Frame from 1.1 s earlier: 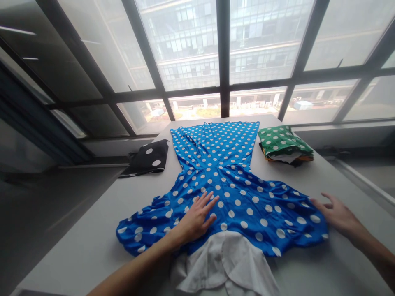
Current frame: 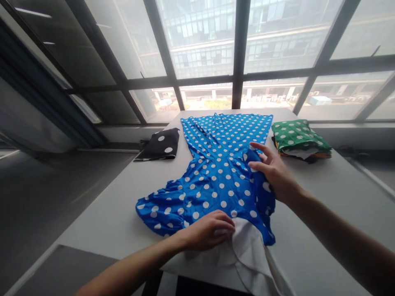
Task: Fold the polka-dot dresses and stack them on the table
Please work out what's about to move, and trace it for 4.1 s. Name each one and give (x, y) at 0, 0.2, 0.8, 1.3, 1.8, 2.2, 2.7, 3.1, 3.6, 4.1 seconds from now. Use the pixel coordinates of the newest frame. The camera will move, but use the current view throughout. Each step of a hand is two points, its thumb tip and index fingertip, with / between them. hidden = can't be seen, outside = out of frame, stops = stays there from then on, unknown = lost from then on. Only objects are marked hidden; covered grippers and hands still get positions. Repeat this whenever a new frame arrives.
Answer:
blue polka-dot dress with white collar: (217, 174) (213, 172) (205, 168) (206, 171) (202, 171) (203, 170) (210, 168) (245, 164) (255, 169) (270, 177)
left hand: (230, 231)/(239, 226) (217, 203)/(221, 187) (162, 200)/(157, 189) (149, 201)/(145, 190) (143, 189)/(142, 174) (143, 208)/(141, 192) (196, 211)/(203, 192) (246, 235)/(253, 212) (279, 220)/(284, 214) (215, 146)/(216, 141)

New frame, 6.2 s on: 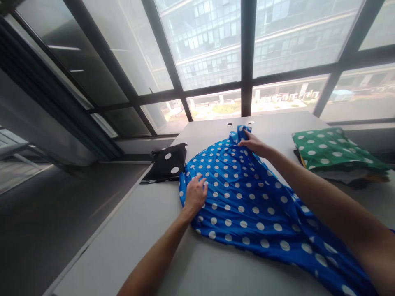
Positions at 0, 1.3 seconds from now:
blue polka-dot dress with white collar: (272, 210) (261, 203)
left hand: (205, 185)/(206, 179) (155, 198)/(160, 197)
right hand: (239, 145)/(239, 133) (164, 200)/(158, 195)

